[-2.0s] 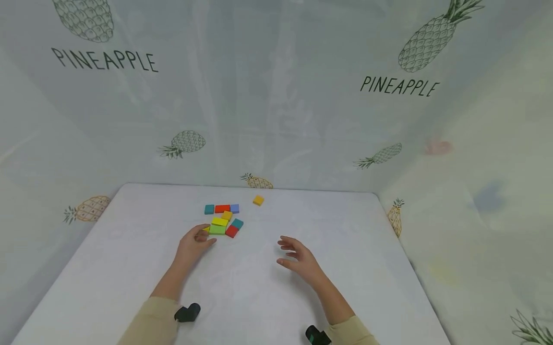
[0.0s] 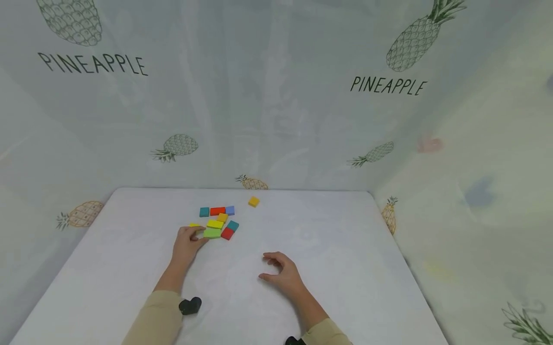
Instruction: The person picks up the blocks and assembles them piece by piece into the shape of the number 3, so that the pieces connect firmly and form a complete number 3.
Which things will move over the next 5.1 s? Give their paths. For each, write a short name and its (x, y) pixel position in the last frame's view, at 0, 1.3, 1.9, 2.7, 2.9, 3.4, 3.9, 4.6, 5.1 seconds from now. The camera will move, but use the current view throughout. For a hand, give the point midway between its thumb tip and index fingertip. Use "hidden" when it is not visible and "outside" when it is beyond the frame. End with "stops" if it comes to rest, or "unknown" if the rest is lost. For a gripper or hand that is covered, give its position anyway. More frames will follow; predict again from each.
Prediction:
light green rectangular block: (213, 233) (253, 232) (263, 239) (268, 246) stops
left hand: (204, 237) (248, 234) (257, 244) (262, 251) (262, 252) (263, 252) (258, 249) (221, 243) (210, 247)
right hand: (262, 268) (280, 242) (279, 248) (277, 251) (277, 251) (277, 252) (276, 249) (245, 242) (230, 242)

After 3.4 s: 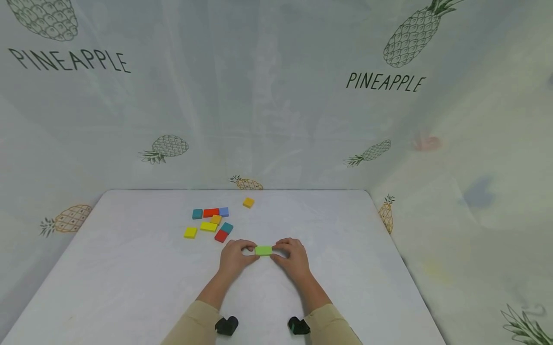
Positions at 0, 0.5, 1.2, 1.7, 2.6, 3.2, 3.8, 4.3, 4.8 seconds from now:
red square block: (221, 236) (221, 236) (221, 236) (221, 236) (220, 235) (221, 236) (222, 237) (234, 239) (258, 239)
left hand: (258, 255) (252, 252) (214, 247) (203, 251) (205, 254) (206, 254) (205, 256) (208, 256) (228, 251)
right hand: (272, 255) (271, 252) (239, 245) (223, 246) (222, 240) (223, 240) (223, 241) (236, 243) (260, 243)

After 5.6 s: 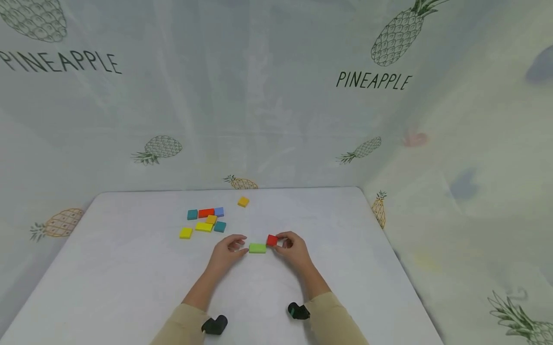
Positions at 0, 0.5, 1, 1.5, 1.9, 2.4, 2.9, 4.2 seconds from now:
left hand: (247, 247) (249, 250) (249, 251) (250, 252) (250, 253) (250, 253) (250, 254) (231, 241)

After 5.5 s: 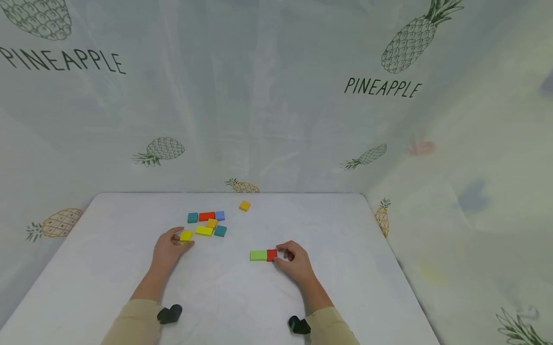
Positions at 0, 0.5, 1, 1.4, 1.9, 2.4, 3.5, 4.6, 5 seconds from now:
yellow square block: (186, 236) (188, 236) (189, 236) (198, 240) (227, 242) (249, 243) (273, 241) stops
left hand: (185, 239) (184, 241) (183, 242) (193, 244) (223, 246) (246, 247) (270, 245) stops

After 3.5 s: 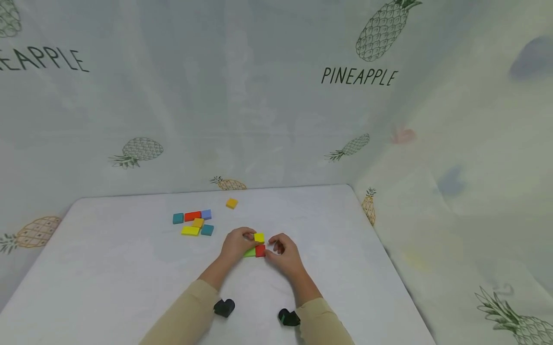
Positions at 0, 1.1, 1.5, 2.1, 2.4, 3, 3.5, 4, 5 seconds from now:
left hand: (257, 241) (257, 238) (259, 241) (260, 241) (261, 241) (254, 237) (230, 237) (203, 238) (186, 239)
right hand: (267, 250) (270, 248) (270, 248) (270, 249) (271, 249) (270, 247) (249, 240) (219, 238) (205, 234)

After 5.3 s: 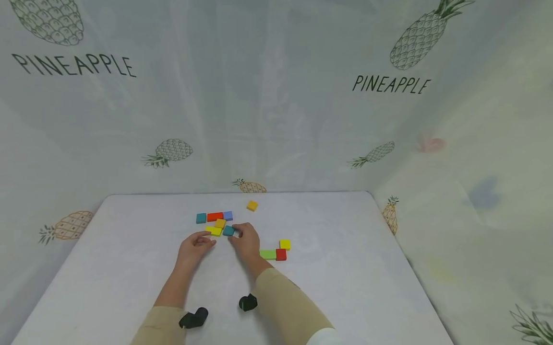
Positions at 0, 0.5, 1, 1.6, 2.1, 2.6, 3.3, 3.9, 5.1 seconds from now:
teal square block: (228, 231) (228, 232) (232, 227) (256, 239) (275, 248) (286, 257) (289, 263) stops
left hand: (210, 240) (210, 238) (216, 233) (237, 237) (253, 239) (261, 246) (261, 255) stops
right hand: (228, 234) (229, 237) (232, 231) (258, 244) (278, 254) (290, 262) (292, 267) stops

